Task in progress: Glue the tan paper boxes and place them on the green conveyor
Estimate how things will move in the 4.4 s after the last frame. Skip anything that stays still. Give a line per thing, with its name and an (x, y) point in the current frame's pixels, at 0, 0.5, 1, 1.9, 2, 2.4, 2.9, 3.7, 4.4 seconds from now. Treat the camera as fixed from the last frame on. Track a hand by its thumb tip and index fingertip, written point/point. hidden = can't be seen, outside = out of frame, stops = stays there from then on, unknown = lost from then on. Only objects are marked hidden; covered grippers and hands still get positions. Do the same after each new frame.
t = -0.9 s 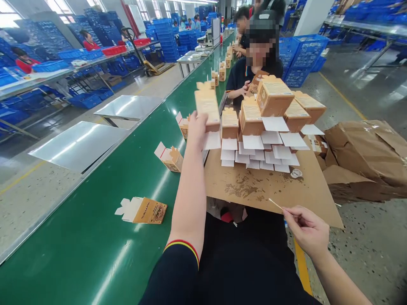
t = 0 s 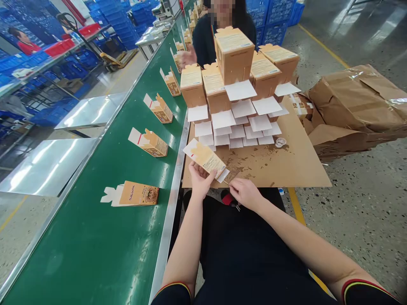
cotton swab: (229, 184) (257, 185) (278, 184) (276, 170) (280, 164) (285, 143) (252, 169) (238, 187) (263, 183)
tan paper box: (207, 159) (214, 167) (140, 203) (119, 187) stops
tan paper box: (193, 87) (193, 87) (193, 87) (193, 87) (195, 84) (165, 108) (204, 162) (212, 168) (137, 190)
left hand: (216, 169)/(199, 160) (225, 180)/(210, 166) (168, 199)/(145, 197) unknown
right hand: (231, 185)/(234, 192) (261, 189)/(260, 196) (281, 187)/(283, 190) (280, 174)/(279, 178) (285, 169)/(284, 173) (288, 145)/(287, 149) (259, 172)/(257, 176) (245, 189)/(246, 199) (268, 186)/(268, 192)

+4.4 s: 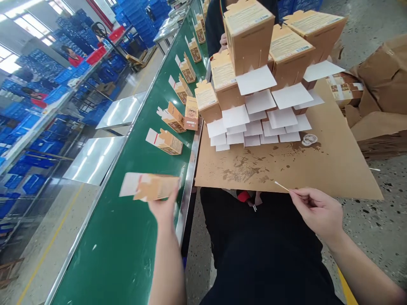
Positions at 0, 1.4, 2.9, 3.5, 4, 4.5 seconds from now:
cotton swab: (283, 187) (305, 186) (319, 162) (244, 178) (267, 186) (286, 184)
tan paper box: (155, 186) (183, 108) stops
tan paper box: hidden (196, 81) (198, 174) (217, 166) (227, 164) (191, 172)
left hand: (178, 184)/(161, 183) (194, 110)/(188, 101) (193, 176)/(195, 167) (222, 170)/(207, 159) (236, 175)/(217, 165) (203, 174)/(182, 169)
right hand: (288, 191)/(289, 197) (311, 193)/(310, 195) (328, 168)/(328, 166) (247, 181)/(248, 189) (273, 189)/(273, 199) (290, 188)/(291, 193)

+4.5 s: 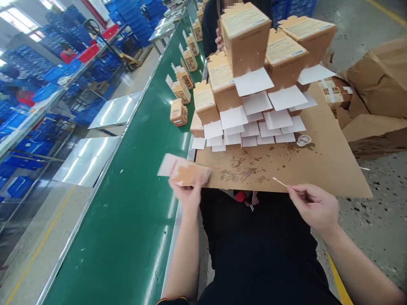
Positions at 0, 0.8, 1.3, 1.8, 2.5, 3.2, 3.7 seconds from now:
cotton swab: (281, 183) (299, 175) (329, 177) (338, 173) (307, 140) (236, 185) (259, 191)
tan paper box: (188, 173) (146, 171) (176, 98) stops
tan paper box: (205, 102) (205, 102) (205, 102) (185, 105) (209, 165) (214, 163) (221, 169)
left hand: (200, 174)/(179, 170) (160, 178)/(135, 178) (166, 99)/(165, 102) (180, 113)/(180, 113) (215, 173)/(201, 156) (222, 174)/(206, 160) (232, 182)/(215, 167)
right hand: (285, 187)/(286, 192) (306, 182)/(308, 182) (331, 184)/(335, 185) (340, 180)/(345, 181) (309, 138)/(313, 147) (239, 186)/(241, 195) (266, 195)/(266, 204)

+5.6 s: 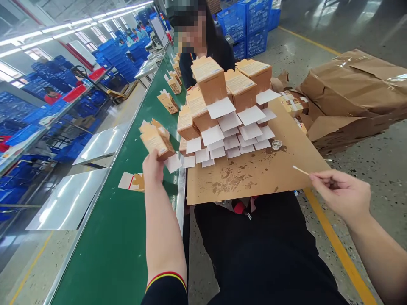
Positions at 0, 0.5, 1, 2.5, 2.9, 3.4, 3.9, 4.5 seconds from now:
cotton swab: (301, 170) (283, 144) (255, 174) (271, 185) (273, 180) (294, 161) (282, 143) (232, 187)
tan paper box: (157, 141) (203, 177) (206, 175) (150, 188) (155, 143) stops
tan paper box: hidden hidden (183, 144) (183, 144) (183, 144) (170, 141) (194, 178) (205, 175)
left hand: (159, 147)/(160, 149) (213, 185)/(200, 173) (218, 184)/(204, 177) (166, 189)/(140, 190) (152, 154)/(146, 150) (165, 146)/(166, 146) (208, 184)/(195, 173) (218, 183)/(199, 174)
right hand: (307, 175)/(306, 177) (284, 145)/(287, 150) (263, 175)/(262, 180) (277, 189)/(280, 195) (277, 183)/(279, 188) (299, 165)/(298, 167) (284, 143)/(287, 148) (235, 190)/(237, 197)

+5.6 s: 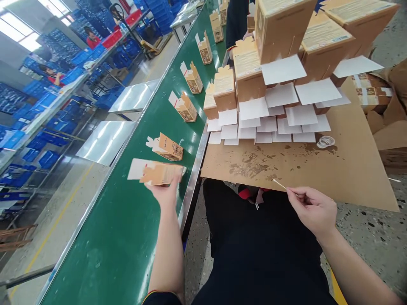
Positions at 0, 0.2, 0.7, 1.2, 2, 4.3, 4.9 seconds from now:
cotton swab: (280, 185) (279, 179) (292, 178) (324, 184) (243, 177) (299, 184) (249, 175)
tan paper box: (160, 174) (155, 175) (197, 99) stops
tan paper box: (211, 101) (211, 101) (211, 101) (198, 112) (221, 156) (182, 122) (182, 122)
tan paper box: hidden hidden hidden hidden (211, 104) hidden (222, 154)
left hand: (180, 173)/(152, 173) (174, 176)/(148, 178) (186, 108)/(184, 109) (197, 120)/(194, 121) (231, 168)/(214, 156) unknown
right hand: (286, 189)/(286, 194) (284, 184)/(285, 189) (297, 183)/(297, 187) (331, 192)/(329, 196) (248, 182)/(248, 191) (305, 190)/(304, 196) (252, 179)/(253, 188)

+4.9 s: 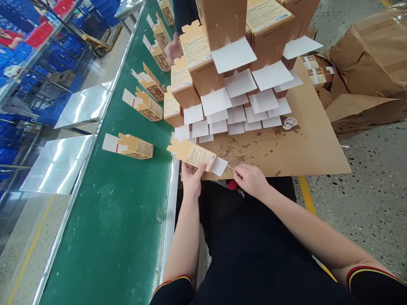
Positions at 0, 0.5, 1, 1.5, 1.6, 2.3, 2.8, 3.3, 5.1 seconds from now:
cotton swab: (231, 168) (245, 175) (247, 174) (267, 165) (278, 163) (287, 166) (230, 167) (222, 175) (286, 159)
tan paper box: (194, 155) (208, 160) (198, 161) (123, 176) (116, 167) stops
tan paper box: (172, 108) (172, 108) (172, 108) (172, 108) (172, 108) (165, 119) (193, 155) (201, 156) (133, 152)
left hand: (205, 163)/(193, 154) (222, 172)/(201, 163) (212, 170)/(190, 160) (150, 173)/(123, 178) (137, 176)/(109, 184) (170, 126)/(169, 127) (206, 160)/(190, 150) (215, 164)/(195, 156) unknown
right hand: (235, 171)/(237, 179) (252, 178)/(252, 186) (253, 176)/(254, 182) (273, 168)/(274, 171) (282, 167)/(283, 170) (294, 171)/(293, 175) (235, 170)/(237, 178) (229, 177)/(232, 185) (294, 161)/(292, 165)

